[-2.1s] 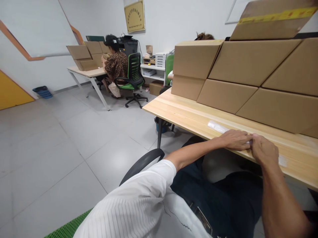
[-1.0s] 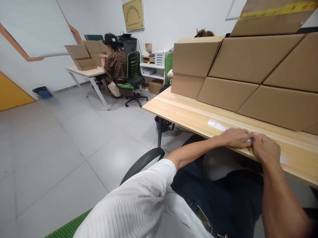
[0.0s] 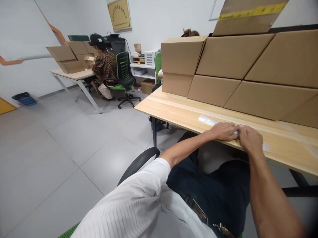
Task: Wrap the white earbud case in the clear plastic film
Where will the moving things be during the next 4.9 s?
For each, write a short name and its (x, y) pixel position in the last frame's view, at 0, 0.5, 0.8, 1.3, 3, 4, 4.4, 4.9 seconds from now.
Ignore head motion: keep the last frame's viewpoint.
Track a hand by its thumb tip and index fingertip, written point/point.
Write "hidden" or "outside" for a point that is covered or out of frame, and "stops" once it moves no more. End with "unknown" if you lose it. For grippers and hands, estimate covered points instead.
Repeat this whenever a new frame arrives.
white earbud case rolled in clear plastic film: (238, 132) (238, 132) (237, 131) (235, 131) (234, 129) (229, 122) (231, 122) (232, 123)
left hand: (237, 134)/(238, 131) (237, 133)/(239, 129) (236, 132)/(238, 129) (234, 133)/(236, 127) (230, 130)/(236, 128) (235, 126)/(231, 122) (240, 126)/(232, 120) unknown
right hand: (242, 127)/(237, 128) (242, 127)/(237, 128) (242, 127)/(237, 128) (240, 125)/(234, 128) (243, 125)/(235, 125) (235, 121)/(234, 125) (233, 123)/(234, 124) (232, 123)/(236, 126)

